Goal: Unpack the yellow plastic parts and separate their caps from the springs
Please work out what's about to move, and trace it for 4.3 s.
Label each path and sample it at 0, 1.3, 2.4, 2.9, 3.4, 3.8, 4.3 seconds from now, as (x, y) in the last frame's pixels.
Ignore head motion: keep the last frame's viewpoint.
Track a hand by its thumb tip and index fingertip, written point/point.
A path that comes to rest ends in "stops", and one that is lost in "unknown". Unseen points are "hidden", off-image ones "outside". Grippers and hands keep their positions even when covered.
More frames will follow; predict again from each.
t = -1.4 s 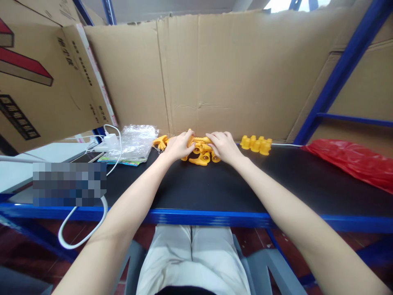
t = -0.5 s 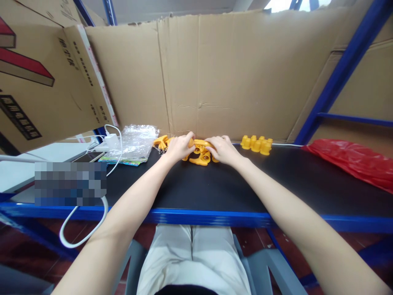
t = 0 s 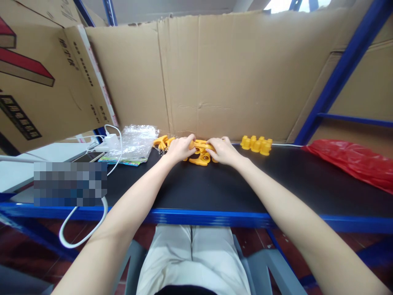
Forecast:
yellow T-handle corkscrew: (193, 143) (191, 144) (186, 143) (185, 142) (180, 137) (168, 135) (164, 138)
yellow flared plastic cap: (209, 146) (208, 146) (243, 145) (254, 150) (254, 149) (254, 148) hidden
left hand: (193, 148)/(193, 141) (191, 147)/(192, 141) (188, 145)/(186, 140) (188, 145)/(186, 140) (183, 138)/(181, 135) (168, 140)/(172, 136) (166, 145)/(168, 142)
right hand: (208, 149)/(206, 146) (208, 148)/(203, 143) (244, 143)/(245, 139) (255, 147)/(253, 143) unknown

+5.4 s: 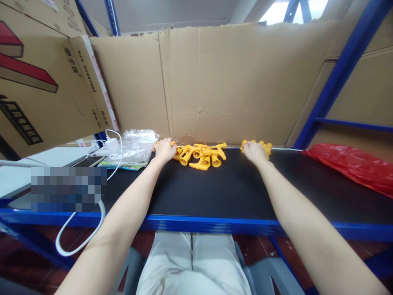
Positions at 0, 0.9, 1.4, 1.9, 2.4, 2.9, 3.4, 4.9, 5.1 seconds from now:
yellow T-handle corkscrew: (221, 152) (220, 154) (221, 143) (201, 149) (198, 148) (193, 149) (194, 148) stops
yellow flared plastic cap: hidden hidden (215, 135) (217, 145) (216, 142) (213, 151) stops
left hand: (174, 145)/(173, 142) (189, 152)/(191, 155) (197, 152)/(200, 142) (201, 156)/(202, 146) (199, 153)/(199, 144) (192, 154)/(194, 147) (193, 151)/(195, 144) (194, 150)/(197, 135) (196, 149)/(200, 133)

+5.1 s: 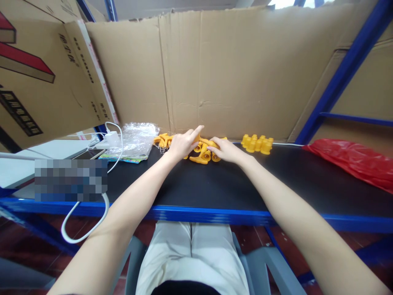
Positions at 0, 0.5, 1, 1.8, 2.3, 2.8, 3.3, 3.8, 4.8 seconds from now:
yellow T-handle corkscrew: (196, 139) (195, 136) (189, 141) (190, 142) (181, 135) (169, 135) (167, 136) stops
yellow flared plastic cap: (212, 145) (212, 140) (210, 142) (215, 138) (255, 141) (256, 143) (258, 146) (259, 149) (259, 149)
left hand: (197, 142)/(201, 127) (195, 140)/(199, 123) (197, 148)/(196, 148) (194, 145)/(190, 136) (180, 140)/(179, 140) (170, 140)/(173, 134) (170, 143)/(173, 138) (173, 144)/(175, 140) (195, 145)/(190, 145)
right hand: (208, 148)/(209, 147) (211, 142)/(211, 140) (212, 140)/(209, 140) (219, 141)/(214, 137) (253, 142)/(258, 140) unknown

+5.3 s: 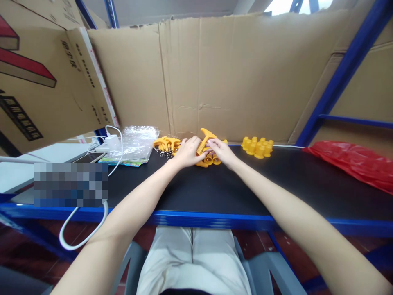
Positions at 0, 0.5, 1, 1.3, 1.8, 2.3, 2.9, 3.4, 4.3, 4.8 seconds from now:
yellow T-handle corkscrew: (208, 135) (205, 137) (200, 143) (199, 141) (199, 140) (197, 143) (195, 142) (194, 142) (177, 137) (176, 137)
yellow flared plastic cap: (200, 149) (213, 145) (211, 144) (212, 143) (214, 143) (212, 145) (212, 145) (213, 145) (261, 150) (259, 151)
left hand: (207, 152)/(201, 147) (207, 148)/(209, 146) (202, 147)/(202, 133) (199, 144)/(200, 128) (199, 144)/(198, 128) (197, 146)/(196, 132) (196, 146)/(193, 132) (195, 146)/(192, 133) (179, 140)/(171, 132) (177, 139)/(171, 130)
right hand: (206, 141)/(206, 144) (211, 145)/(208, 143) (209, 146)/(205, 143) (210, 145)/(208, 141) (213, 145)/(213, 142) (213, 148)/(211, 145) (215, 147)/(211, 143) (216, 148)/(213, 144) (258, 150)/(265, 142) (258, 151)/(257, 147)

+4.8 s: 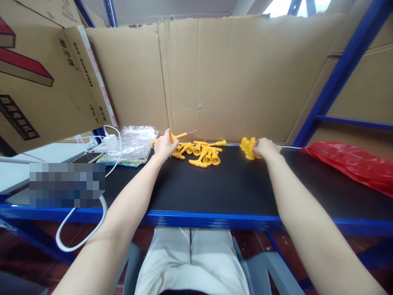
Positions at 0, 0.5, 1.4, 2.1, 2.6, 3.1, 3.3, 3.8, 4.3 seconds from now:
yellow T-handle corkscrew: (175, 137) (174, 136) (168, 141) (165, 139) stops
yellow T-handle corkscrew: (208, 145) (208, 145) (208, 145) (208, 145) (208, 144) (203, 142) (200, 141) (192, 137) (194, 140)
yellow flared plastic cap: (220, 143) (220, 143) (220, 143) (220, 143) (219, 145) (214, 143) (212, 142) (205, 139) (208, 144)
left hand: (176, 139)/(170, 130) (175, 139)/(168, 128) (166, 145)/(170, 134) (174, 149)/(172, 141) (176, 149)/(172, 140) (178, 146)/(177, 136) (180, 143)/(182, 134) (195, 145)/(195, 133) (194, 147)/(196, 136)
right hand: (256, 151)/(255, 148) (257, 149)/(257, 147) (242, 146)/(242, 146) (230, 148)/(230, 149) (214, 146)/(211, 140) (230, 150)/(230, 150) (232, 145)/(232, 143) (206, 139)/(203, 139) (209, 145)/(207, 144)

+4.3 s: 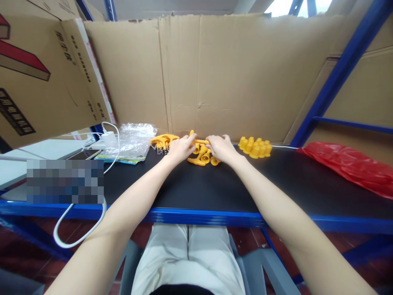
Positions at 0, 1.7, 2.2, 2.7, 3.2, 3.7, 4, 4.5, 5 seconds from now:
yellow T-handle corkscrew: (193, 138) (179, 139) (177, 138) (167, 133) (167, 136) stops
yellow flared plastic cap: (207, 143) (250, 149) (264, 157) stops
yellow corkscrew with cap: (215, 161) (215, 161) (215, 161) (215, 161) (215, 161) (215, 161) (215, 161) (222, 156) (247, 161)
bunch of yellow capped corkscrews: (200, 156) (200, 156) (200, 156) (200, 156) (200, 156) (200, 156) (196, 153) (197, 151) (222, 154)
left hand: (193, 145)/(195, 135) (180, 142)/(177, 138) (178, 141)/(177, 138) (168, 138)/(171, 133) (168, 141)/(171, 135) (175, 146)/(171, 138) (174, 147)/(171, 138) (174, 147)/(174, 143) (176, 149)/(177, 142)
right hand: (208, 144)/(206, 142) (247, 153)/(251, 149) (261, 153)/(263, 148) (259, 145)/(263, 141) (243, 143)/(242, 141) (226, 150)/(225, 148) (200, 148)/(197, 144) (178, 152)/(177, 149) (199, 153)/(199, 152)

